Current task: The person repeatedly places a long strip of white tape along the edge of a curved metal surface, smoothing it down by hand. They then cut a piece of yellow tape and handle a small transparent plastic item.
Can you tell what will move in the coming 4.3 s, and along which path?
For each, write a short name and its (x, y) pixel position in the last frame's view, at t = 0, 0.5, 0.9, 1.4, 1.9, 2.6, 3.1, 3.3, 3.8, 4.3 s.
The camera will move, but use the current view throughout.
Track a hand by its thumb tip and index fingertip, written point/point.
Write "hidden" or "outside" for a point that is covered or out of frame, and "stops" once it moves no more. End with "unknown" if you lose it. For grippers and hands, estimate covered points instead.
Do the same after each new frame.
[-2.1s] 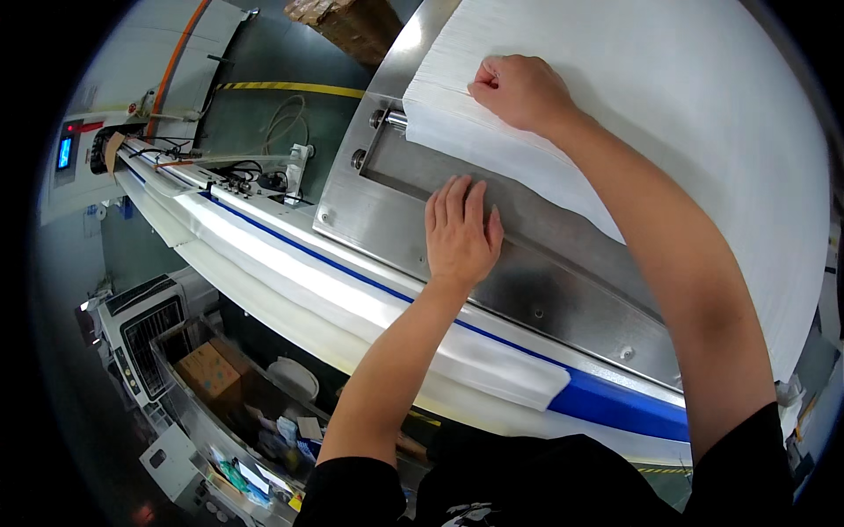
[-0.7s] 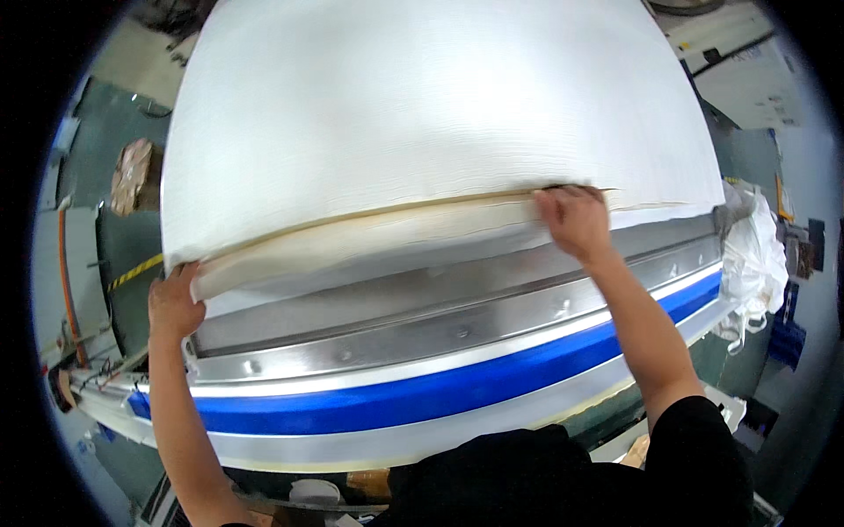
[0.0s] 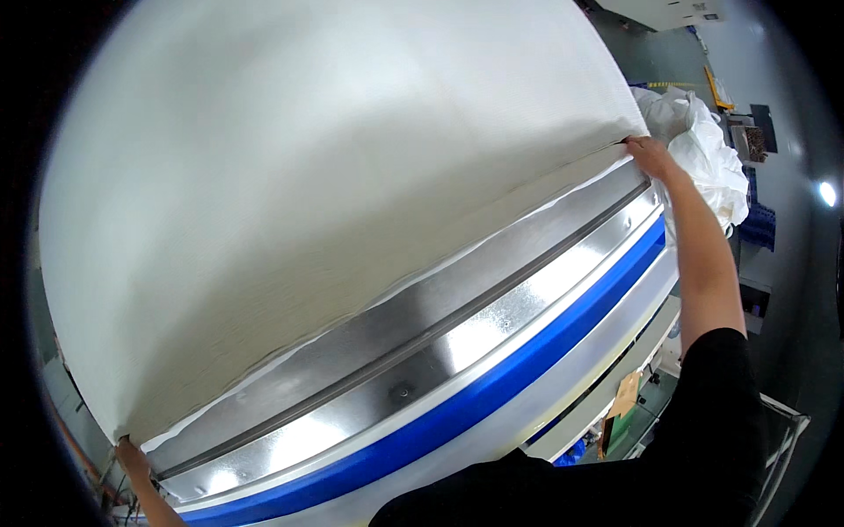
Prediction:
long bundle of folded white sheets: (396, 263) (314, 329) (387, 446) (409, 444) (433, 393) (392, 452) (340, 485) stops
left hand: (129, 444)/(124, 434) (124, 452)/(122, 434) (174, 519)/(171, 505) outside/(224, 523) (185, 471)/(174, 458) (522, 391)/(515, 371) (249, 422)/(243, 402) (179, 432)/(164, 426) (186, 424)/(170, 419) (181, 429)/(163, 425)
right hand: (627, 147)/(625, 144) (679, 154)/(665, 136) (697, 210)/(688, 197) (667, 260)/(664, 256) (674, 279)/(672, 272) (621, 348)/(611, 333) (564, 314)/(570, 296) (492, 329)/(499, 314) (135, 417)/(137, 405) (113, 397)/(115, 389)

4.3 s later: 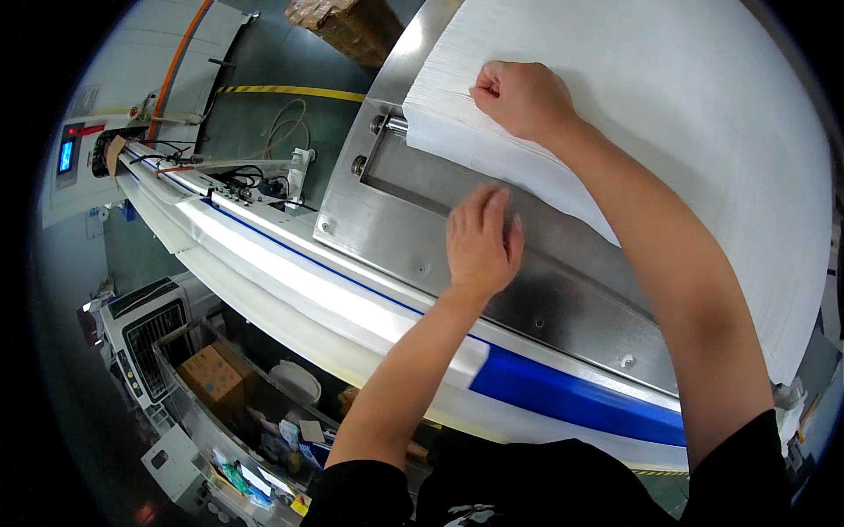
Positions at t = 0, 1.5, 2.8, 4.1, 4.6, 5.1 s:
long bundle of folded white sheets: (574, 182) (653, 277) (602, 402) (622, 415) (631, 413) (631, 413)
left hand: (512, 218)/(503, 190) (354, 115)/(359, 109) (267, 279)/(279, 264) (600, 336)/(609, 325) (556, 278)/(559, 261) (582, 325)/(593, 315)
right hand: (482, 92)/(487, 93) (773, 353)/(764, 361) (751, 451)/(752, 439) (722, 458)/(725, 452) (734, 442)/(740, 437) (703, 430)/(709, 421)

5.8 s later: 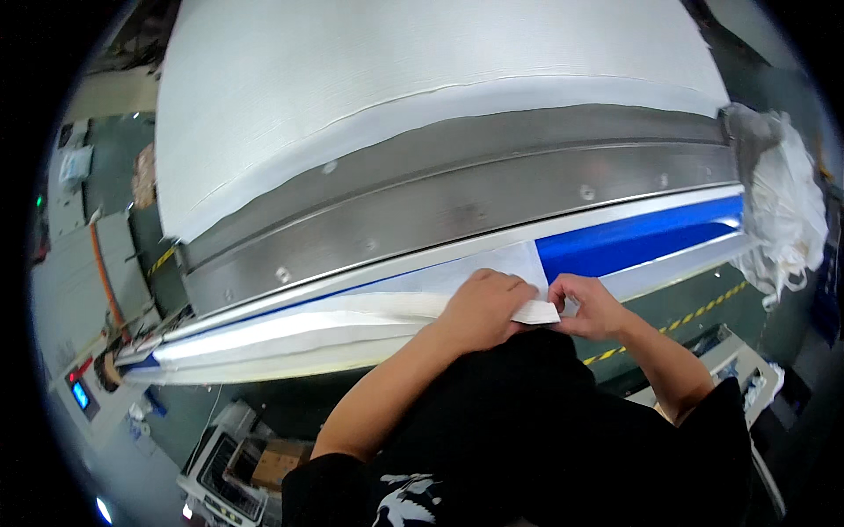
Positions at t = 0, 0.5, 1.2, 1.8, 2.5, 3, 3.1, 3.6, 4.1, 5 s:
long bundle of folded white sheets: (336, 320) (284, 332) (220, 354) (220, 354) (220, 354) hidden hidden hidden hidden hidden
long bundle of folded white sheets: hidden hidden hidden (281, 166) (281, 166) (273, 162) (273, 162) (306, 172) (397, 153) (441, 157)
left hand: (520, 319)/(537, 289) (449, 326)/(462, 308) (261, 278)/(252, 269) (245, 238)/(229, 230) (195, 225)/(175, 219) (198, 225)/(181, 217) (198, 224)/(181, 215) (201, 251)/(194, 239) (188, 247)/(191, 226) (167, 266)/(171, 251)
right hand: (552, 326)/(554, 305) (426, 258)/(410, 293) (425, 240)/(425, 256) (204, 195)/(212, 186) (188, 188)/(194, 183) (188, 186)/(194, 180) (188, 186)/(194, 181) (222, 208)/(231, 196) (600, 78)/(604, 86) (732, 126)/(721, 109)

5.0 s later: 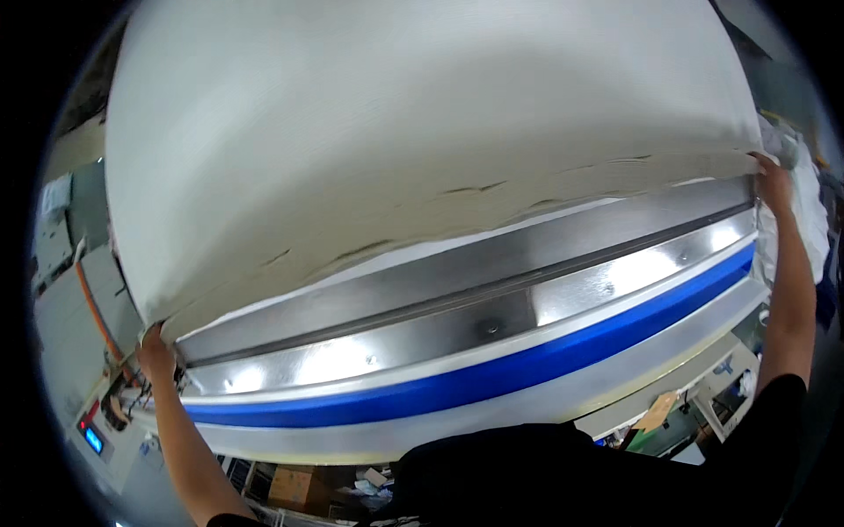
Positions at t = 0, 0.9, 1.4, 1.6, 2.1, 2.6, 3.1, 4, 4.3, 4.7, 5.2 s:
long bundle of folded white sheets: (442, 221) (477, 373) (466, 353) (463, 344) (266, 397) (266, 397) (266, 397) (266, 397) (266, 397) hidden hidden
long bundle of folded white sheets: hidden hidden hidden hidden hidden hidden (212, 273) (200, 271) (201, 272) (244, 277) (387, 218)
left hand: (157, 344)/(156, 326) (234, 427)/(234, 423) (224, 374)/(216, 363) (301, 352)/(300, 339) (248, 348)/(241, 337) (220, 322)/(205, 316) (224, 322)/(206, 314) (173, 307)/(154, 302) (175, 311)/(160, 306) (183, 330)/(172, 321) (171, 312)/(171, 301)
right hand: (762, 174)/(753, 152) (748, 288)/(745, 283) (727, 305)/(726, 296) (700, 330)/(701, 307) (647, 308)/(659, 287) (315, 295)/(327, 282) (156, 284)/(161, 275) (156, 271)/(159, 261) (154, 276)/(158, 267) (201, 298)/(206, 285) (674, 144)/(670, 143)

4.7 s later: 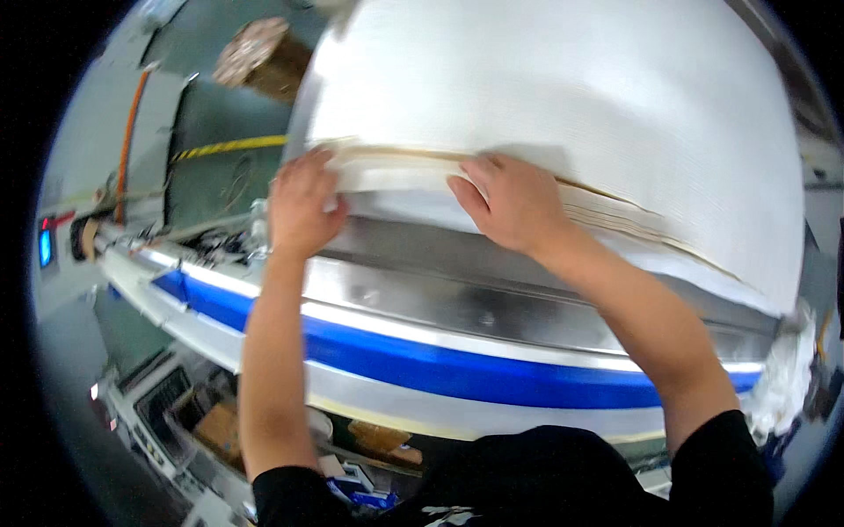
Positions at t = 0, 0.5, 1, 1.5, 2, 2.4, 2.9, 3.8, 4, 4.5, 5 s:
long bundle of folded white sheets: (527, 200) (633, 240) (665, 269) (700, 277) (627, 391) (594, 395) (563, 383) (607, 389) stops
left hand: (332, 195)/(334, 172) (305, 167)/(309, 156) (256, 171)/(256, 163) (240, 164)/(253, 149) (249, 340)/(253, 330) (274, 353)/(268, 347) (351, 261)/(346, 243) (629, 308)/(628, 294) (473, 236)/(460, 217) (432, 219)/(412, 198) (442, 222)/(419, 198)
right hand: (468, 180)/(475, 173) (757, 282)/(751, 281) (774, 315)/(774, 306) (797, 337)/(800, 321) (764, 394)/(762, 384) (741, 401)/(740, 399) (733, 414)/(734, 414) (710, 380)/(717, 376) (699, 370)/(706, 365) (529, 207)/(532, 204) (375, 113)/(384, 107)

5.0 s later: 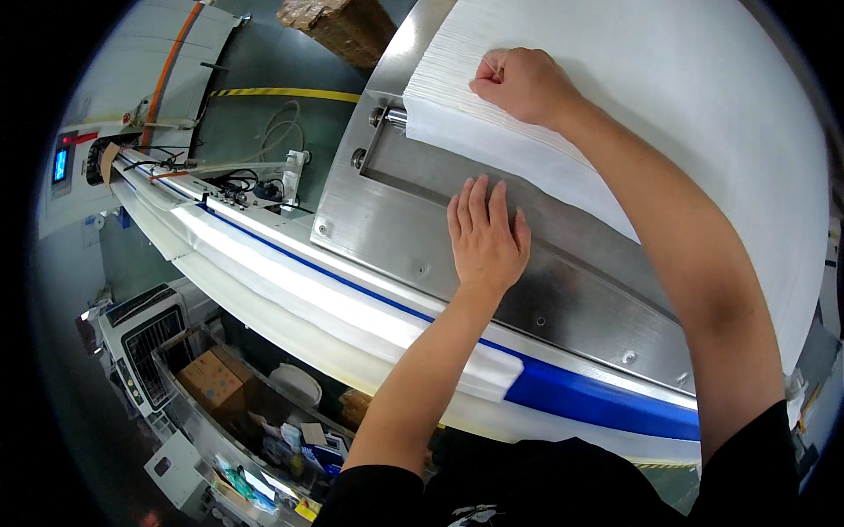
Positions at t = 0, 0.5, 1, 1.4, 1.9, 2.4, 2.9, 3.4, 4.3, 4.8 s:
long bundle of folded white sheets: (574, 169) (567, 157) (587, 199) (649, 248) (682, 297) (673, 292) (641, 372) (570, 404) (619, 404) (619, 399)
left hand: (516, 215)/(500, 185) (447, 125)/(443, 88) (420, 156)/(428, 131) (397, 135)/(417, 107) (339, 108)/(340, 103) (342, 112)/(353, 107) (281, 230)/(299, 217) (304, 317)/(300, 311) (604, 335)/(612, 326) (534, 270)/(540, 250)
right hand: (479, 86)/(486, 83) (486, 78)/(494, 77) (533, 147)/(540, 144) (754, 312)/(748, 312) (774, 371)/(775, 365) (780, 388)/(783, 372) (765, 440)/(769, 426) (725, 451)/(724, 448) (724, 452)/(728, 447) (742, 422)/(746, 421)

